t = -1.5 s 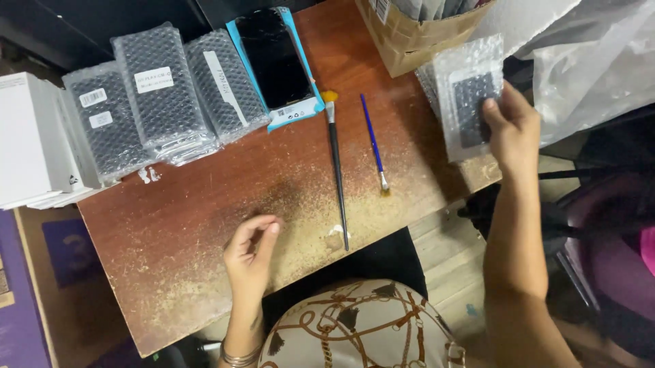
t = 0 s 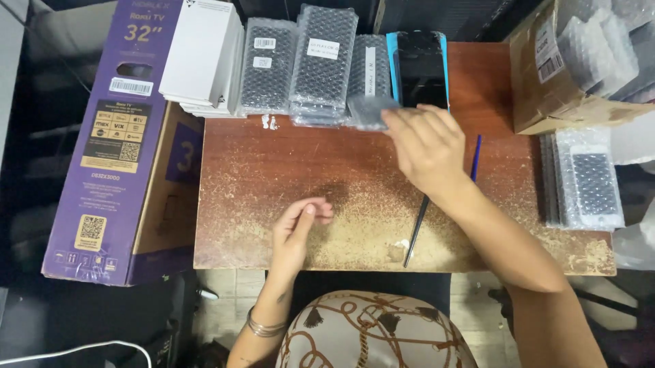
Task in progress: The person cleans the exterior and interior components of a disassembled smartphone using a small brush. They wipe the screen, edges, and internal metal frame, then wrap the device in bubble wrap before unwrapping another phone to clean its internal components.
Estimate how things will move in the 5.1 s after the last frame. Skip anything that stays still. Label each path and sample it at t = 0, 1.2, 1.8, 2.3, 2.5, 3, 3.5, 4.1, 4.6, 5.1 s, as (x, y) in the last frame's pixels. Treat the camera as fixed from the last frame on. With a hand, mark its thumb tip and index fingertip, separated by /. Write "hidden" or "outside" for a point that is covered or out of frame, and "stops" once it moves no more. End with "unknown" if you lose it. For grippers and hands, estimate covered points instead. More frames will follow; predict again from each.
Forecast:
phone screen assembly with silver metal frame: (375, 112) (374, 171) (367, 188) (346, 206) (351, 213) (359, 219) (369, 218) (370, 217) (372, 209) (352, 207)
clear bubble wrap sleeve: (377, 110) (425, 76) (375, 118) stops
blue-handled small brush: (476, 164) (476, 164) (476, 164) (476, 164) (476, 164) (485, 190) (484, 250) (443, 279) (415, 294) (455, 270)
left hand: (311, 206)/(323, 199) (351, 211)/(353, 199) (383, 265)/(358, 183) (360, 216)/(363, 192) (373, 221)/(375, 201) (362, 231)/(370, 202) (355, 225)/(368, 204) (378, 233)/(377, 218) (378, 232)/(373, 219) (365, 218)/(360, 203)
right hand: (388, 130)/(384, 116) (476, 36)/(484, 23) (404, 190)/(401, 184) (430, 217)/(441, 205) (459, 209)/(483, 206) (478, 222)/(480, 204) (440, 240)/(462, 241) (385, 245)/(403, 252) (363, 249)/(372, 264) (393, 238)/(401, 245)

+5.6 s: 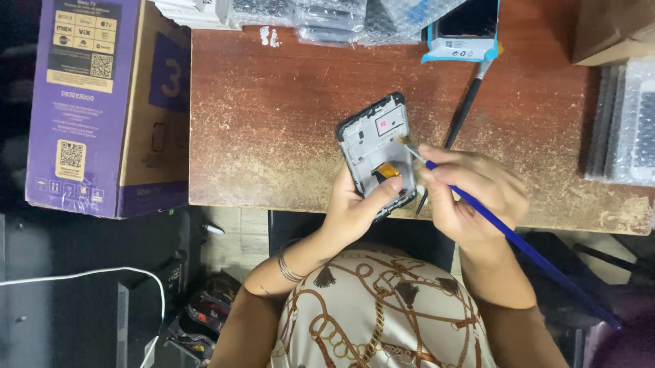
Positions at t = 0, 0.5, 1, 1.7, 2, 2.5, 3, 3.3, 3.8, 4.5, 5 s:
phone screen assembly with silver metal frame: (378, 156) (367, 161) (384, 161) (354, 146) (344, 152) (335, 146) (344, 147) (350, 146) (368, 154) (376, 152) (384, 154)
blue-handled small brush: (501, 227) (475, 199) (468, 230) (460, 242) (395, 268) (456, 227) (461, 224) (451, 242) (490, 216) (495, 223) (508, 200)
left hand: (397, 178)/(389, 146) (337, 177)/(397, 140) (343, 145)/(409, 141) (326, 182)/(375, 129) (326, 196)/(361, 133) (294, 173)/(358, 127) (297, 164)/(369, 123) (307, 160)/(383, 126) (362, 161)/(383, 138) (383, 159)/(378, 121) (402, 169)/(405, 143)
right hand: (423, 163)/(430, 177) (384, 188)/(396, 188) (391, 182)/(397, 192) (388, 198)/(390, 207) (372, 202)/(369, 215) (390, 180)/(399, 191) (395, 173)/(400, 184) (389, 174)/(397, 198) (404, 157)/(413, 169) (412, 166)/(422, 176) (410, 176)/(424, 183)

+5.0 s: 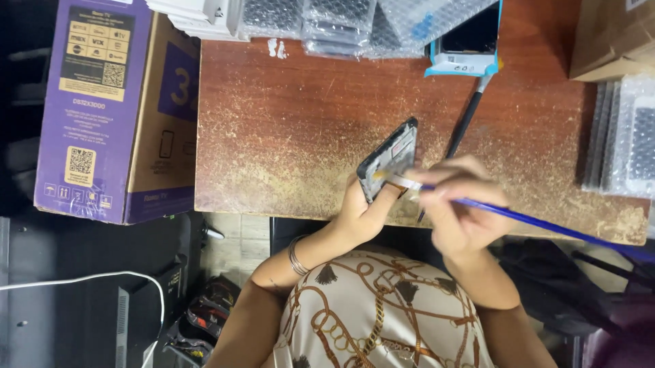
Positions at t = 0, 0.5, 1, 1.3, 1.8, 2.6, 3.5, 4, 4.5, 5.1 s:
phone screen assembly with silver metal frame: (390, 166) (401, 171) (395, 173) (403, 183) (425, 167) (443, 166) (433, 167) (424, 167) (424, 150) (405, 169)
blue-handled small brush: (512, 215) (480, 253) (531, 205) (552, 215) (513, 240) (480, 251) (489, 233) (498, 236) (470, 245) (486, 197)
left hand: (407, 180)/(410, 155) (410, 187)/(419, 173) (402, 183)/(411, 150) (385, 172)/(400, 147) (412, 176)/(414, 141) (428, 191)/(408, 162) (417, 188)/(404, 166) (411, 186)/(391, 165) (416, 174)/(402, 155) (397, 158)/(375, 108)
right hand: (417, 188)/(430, 195) (409, 189)/(421, 209) (453, 201)/(462, 188) (516, 210)/(498, 211) (492, 231)/(504, 209) (460, 223)/(465, 208) (467, 198)/(462, 188) (461, 195)/(449, 187) (421, 181)/(418, 169) (468, 206)/(480, 164)

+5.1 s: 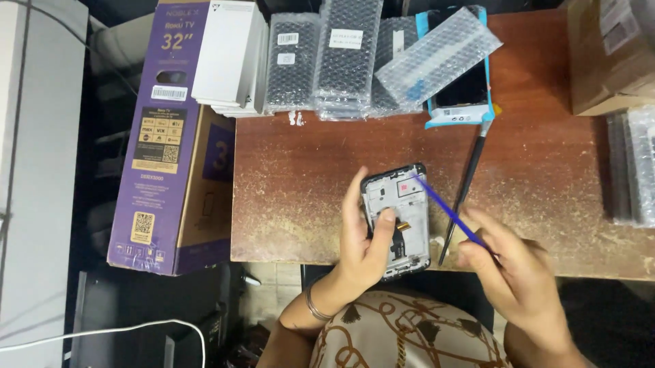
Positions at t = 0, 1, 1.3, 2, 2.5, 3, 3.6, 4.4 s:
phone screen assembly with silver metal frame: (397, 221) (409, 225) (411, 226) (412, 231) (412, 231) (410, 231) (404, 216) (404, 219)
blue-handled small brush: (481, 242) (502, 221) (499, 229) (496, 234) (489, 243) (484, 260) (426, 291) (443, 292)
left hand: (388, 212)/(367, 171) (399, 223)/(386, 200) (402, 224)/(388, 192) (404, 226)/(390, 196) (401, 225)/(385, 195) (402, 226)/(387, 197) (397, 227)/(377, 188) (395, 226)/(376, 191)
right hand: (464, 251)/(471, 211) (505, 227)/(481, 222) (495, 230)/(475, 226) (492, 237)/(478, 230) (470, 244)/(454, 238) (452, 264)/(456, 248) (400, 244)/(384, 231) (405, 243)/(386, 233)

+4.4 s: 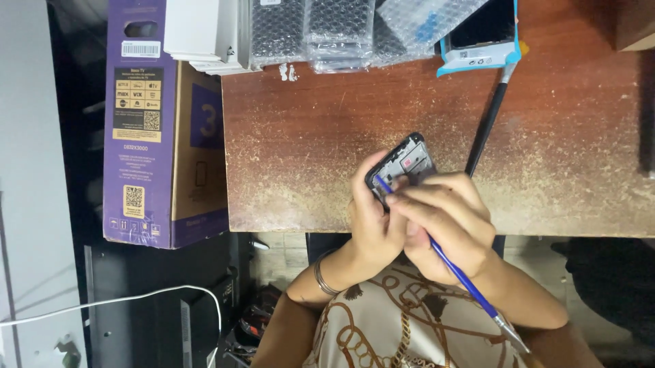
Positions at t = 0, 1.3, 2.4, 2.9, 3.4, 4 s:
phone screen assembly with silver metal frame: (409, 185) (407, 189) (396, 182) stops
blue-handled small brush: (455, 271) (526, 251) (485, 248) (497, 239) (497, 249) (494, 249)
left hand: (399, 194)/(377, 154) (398, 177)/(382, 148) (384, 185)/(368, 150) (389, 177)/(368, 147) stops
right hand: (411, 215)/(388, 204) (540, 279)/(557, 260) (430, 215)/(404, 204) (436, 194)/(410, 181) (422, 207)/(395, 198) (420, 200)/(397, 193)

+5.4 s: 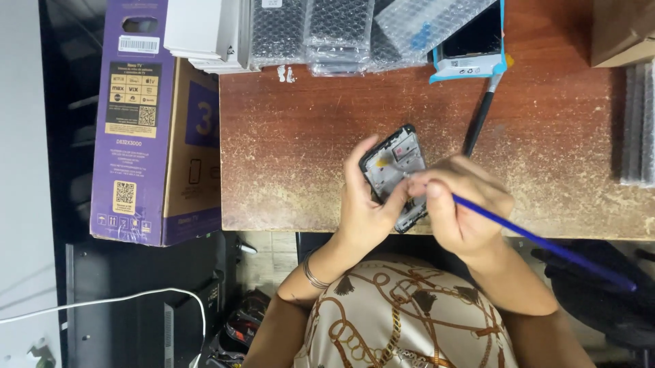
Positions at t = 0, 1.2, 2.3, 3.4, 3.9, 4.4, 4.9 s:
phone screen assembly with silver metal frame: (397, 178) (411, 214) (424, 212) (420, 208) stops
blue-handled small brush: (504, 223) (472, 217) (482, 209) (477, 207) stops
left hand: (404, 181)/(369, 132) (402, 186)/(404, 151) (396, 186)/(410, 145) (399, 187)/(407, 155) stops
right hand: (432, 180)/(411, 177) (432, 201)/(454, 179) (451, 191)/(464, 175) stops

